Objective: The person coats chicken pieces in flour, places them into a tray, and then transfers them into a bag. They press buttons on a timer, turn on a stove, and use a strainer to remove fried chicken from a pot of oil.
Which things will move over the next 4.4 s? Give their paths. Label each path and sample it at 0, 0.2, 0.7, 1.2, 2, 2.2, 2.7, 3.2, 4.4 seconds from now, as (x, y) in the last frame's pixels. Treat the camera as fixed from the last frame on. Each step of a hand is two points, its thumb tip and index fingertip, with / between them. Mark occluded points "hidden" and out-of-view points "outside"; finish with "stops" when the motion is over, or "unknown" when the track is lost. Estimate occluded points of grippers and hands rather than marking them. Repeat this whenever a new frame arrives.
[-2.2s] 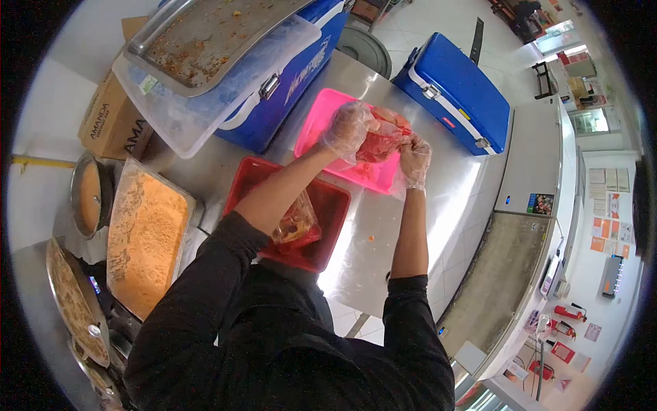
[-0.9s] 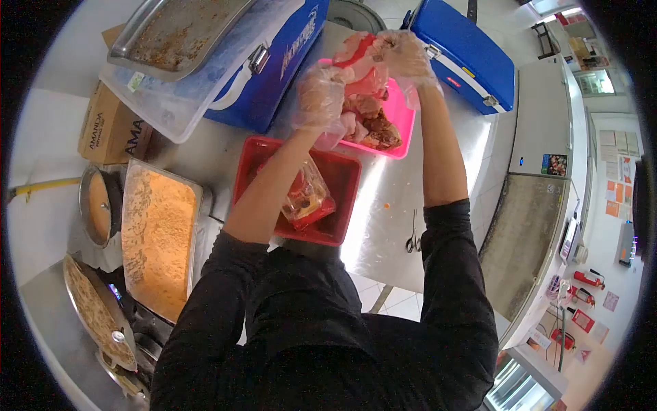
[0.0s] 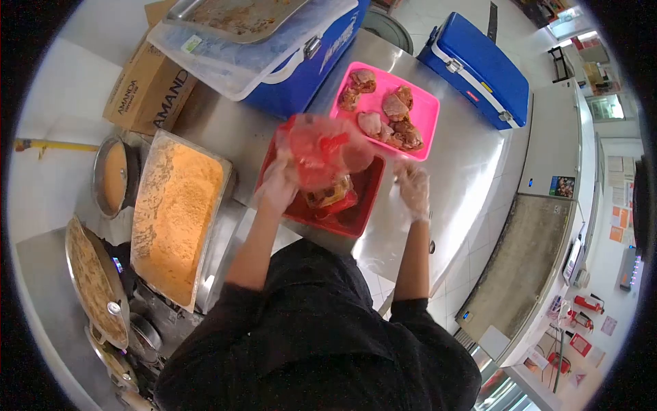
clear and red plastic bag: (323, 149) (295, 189) (301, 181) (421, 208) stops
red plastic tub: (322, 187) (322, 187) (322, 187) (322, 187) (415, 203) (427, 199) (437, 194) (427, 184) (427, 184)
pink plastic tray: (385, 111) (385, 111) (385, 111) (385, 111) (385, 111) (386, 109) (335, 161) (282, 175) (282, 171)
left hand: (280, 156)/(289, 158) (267, 198)/(272, 195) (274, 177)/(268, 178) (267, 191)/(244, 190) (345, 138)/(335, 137) (336, 111)/(327, 108) (311, 209)/(308, 206) (256, 217)/(265, 219) (154, 268)/(165, 266)
right hand: (398, 166)/(396, 166) (388, 181)/(390, 179) (386, 107)/(387, 104) (391, 132)/(396, 133) (458, 195)/(465, 196) (468, 185)/(473, 181) (473, 167)/(476, 166) (301, 159)/(301, 150) (115, 314)/(114, 302)

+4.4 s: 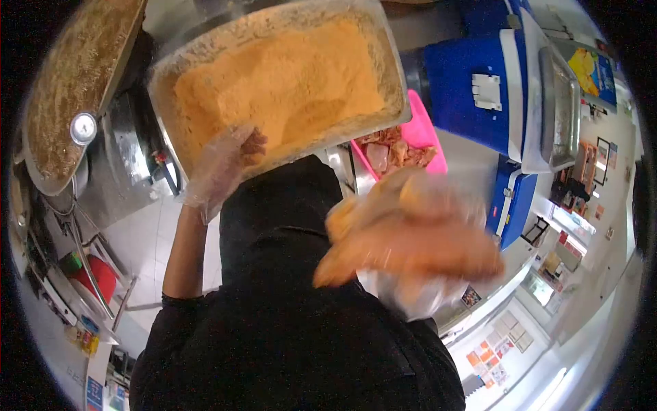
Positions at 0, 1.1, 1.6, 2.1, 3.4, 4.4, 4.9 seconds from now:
dark red raw chicken piece: (409, 241) (302, 82) (289, 89) (304, 83) stops
pale round raw chicken piece: hidden hidden hidden (399, 135) (387, 116) (305, 115) (296, 111)
left hand: (249, 128)/(259, 136) (292, 85)/(300, 86) (270, 73)/(297, 92) (276, 94)/(275, 119) (403, 116)/(391, 118) (322, 98)/(337, 112) (305, 97)/(321, 113)
right hand: (396, 297)/(365, 247) (310, 87)/(310, 85) (321, 97)/(315, 89) (398, 141)/(404, 128) (414, 133)/(421, 109) (323, 132)/(328, 128) (318, 127)/(324, 126)

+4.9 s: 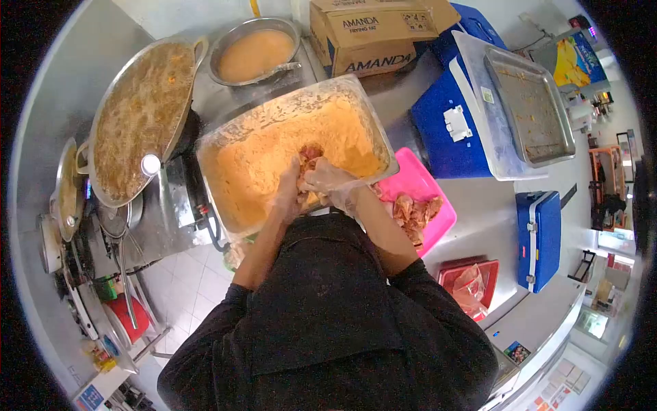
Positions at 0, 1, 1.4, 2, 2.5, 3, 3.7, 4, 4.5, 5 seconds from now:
pale round raw chicken piece: (307, 177) (301, 169) (292, 162) stops
reddish raw chicken piece: hidden hidden hidden (436, 216) (414, 192) (333, 161) (319, 169) (311, 172) (317, 156) (317, 156)
pale pink raw chicken piece: hidden hidden hidden hidden hidden hidden hidden hidden (385, 211) (403, 209)
left hand: (299, 160)/(314, 171) (285, 150)/(304, 157) (272, 149)/(282, 170) (268, 172)/(287, 188) (365, 175)/(366, 172) (317, 157)/(317, 159) (313, 159)/(317, 166) (306, 156)/(316, 162) (260, 147)/(268, 162) (311, 167)/(314, 179)
right hand: (307, 179)/(314, 179) (306, 170)/(305, 172) (423, 201)/(428, 195) (431, 221)/(431, 212) (421, 189)/(420, 180) (336, 165)/(342, 155) (315, 183)/(317, 171) (313, 176)/(312, 176) (408, 195)/(409, 192) (403, 209)/(403, 209)

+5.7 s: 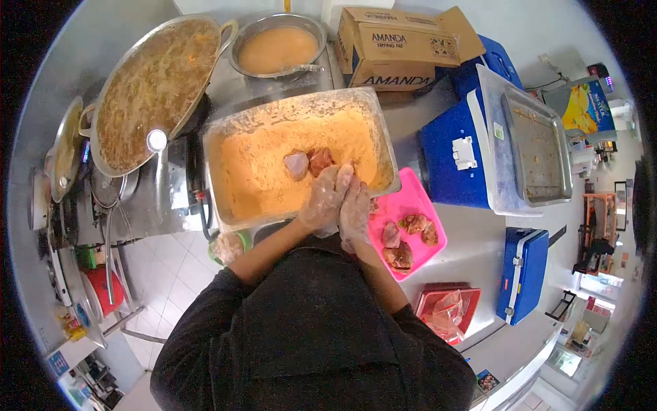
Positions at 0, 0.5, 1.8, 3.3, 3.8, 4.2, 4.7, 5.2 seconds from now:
pale pink raw chicken piece: (345, 177) (326, 176) (293, 184) stops
small marinated chicken piece: (373, 206) (373, 206) (382, 203) (283, 140) (300, 128) stops
pink marinated chicken piece: (390, 234) (390, 234) (390, 234) (390, 234) (403, 238) (386, 205) (350, 180) (326, 159)
left hand: (350, 180)/(351, 172) (310, 152)/(330, 167) (386, 216)/(395, 200) (295, 140)/(291, 155) (336, 166)/(333, 184) (384, 191)/(381, 195) (337, 182)/(336, 165) (310, 132)/(327, 135)
right hand: (350, 184)/(355, 179) (333, 167)/(326, 175) (375, 213)/(390, 200) (405, 216)/(414, 204) (401, 230)/(405, 222) (384, 212)/(390, 197) (368, 172)/(350, 178) (352, 148)/(332, 154)

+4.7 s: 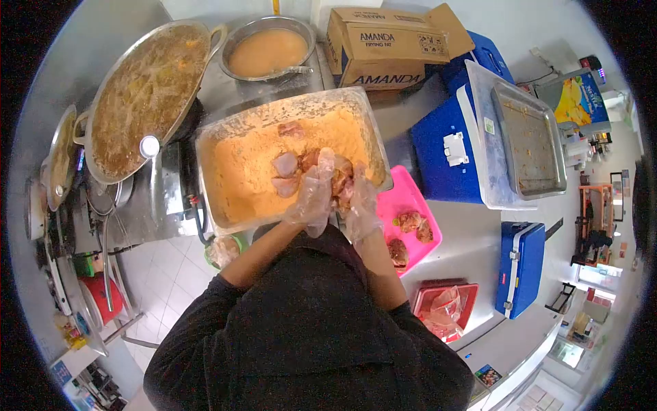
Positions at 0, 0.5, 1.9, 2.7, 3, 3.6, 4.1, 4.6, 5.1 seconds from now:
pink marinated chicken piece: (342, 180) (317, 160) (296, 144) stops
large pale chicken piece: hidden hidden (387, 229) (349, 175) (320, 176) (288, 162) stops
brown marinated chicken piece: (409, 221) (409, 221) (409, 221) (409, 221) (409, 221) (413, 212) (403, 217) (383, 205) (340, 187)
left hand: (329, 182)/(327, 166) (299, 134)/(317, 136) (318, 172)/(321, 198) (334, 156)/(344, 160) (316, 148)/(331, 161) (283, 157)/(288, 168) (291, 161)/(301, 168) (368, 194)/(366, 196) (335, 165)/(336, 191)
right hand: (359, 171)/(341, 177) (341, 148)/(322, 154) (391, 227)/(397, 226) (359, 173)/(362, 168) (334, 155)/(314, 164) (406, 205)/(411, 213) (392, 214)/(398, 205) (372, 220)/(389, 189) (335, 196)/(345, 182)

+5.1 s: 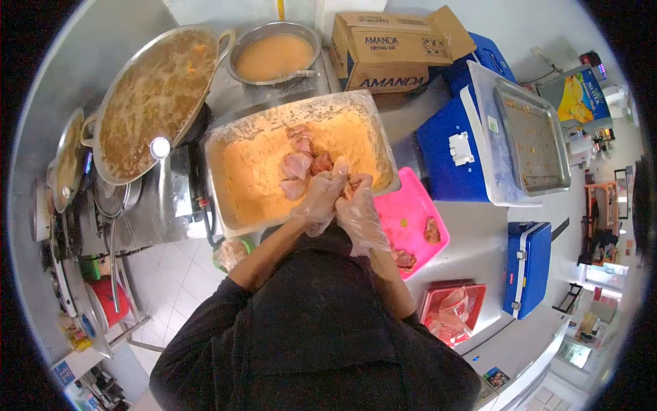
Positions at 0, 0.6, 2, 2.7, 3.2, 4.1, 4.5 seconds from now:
brown marinated chicken piece: (350, 186) (333, 185) hidden (324, 161) stops
narrow raw chicken piece: (432, 230) (432, 230) (341, 171) (318, 178) stops
red marinated chicken piece: (404, 260) (404, 260) (404, 260) (404, 260) (411, 253) (378, 175) (372, 181)
left hand: (345, 164)/(346, 191) (329, 161)/(339, 167) (339, 161)/(343, 157) (287, 160)/(288, 168) (311, 165)/(311, 179) (370, 185)/(374, 189) (366, 165)/(368, 168)
right hand: (344, 196)/(354, 181) (337, 186)/(337, 171) (347, 182)/(356, 169) (399, 211)/(401, 208) (404, 252)/(408, 244) (380, 181)/(389, 170) (374, 184)/(383, 168)

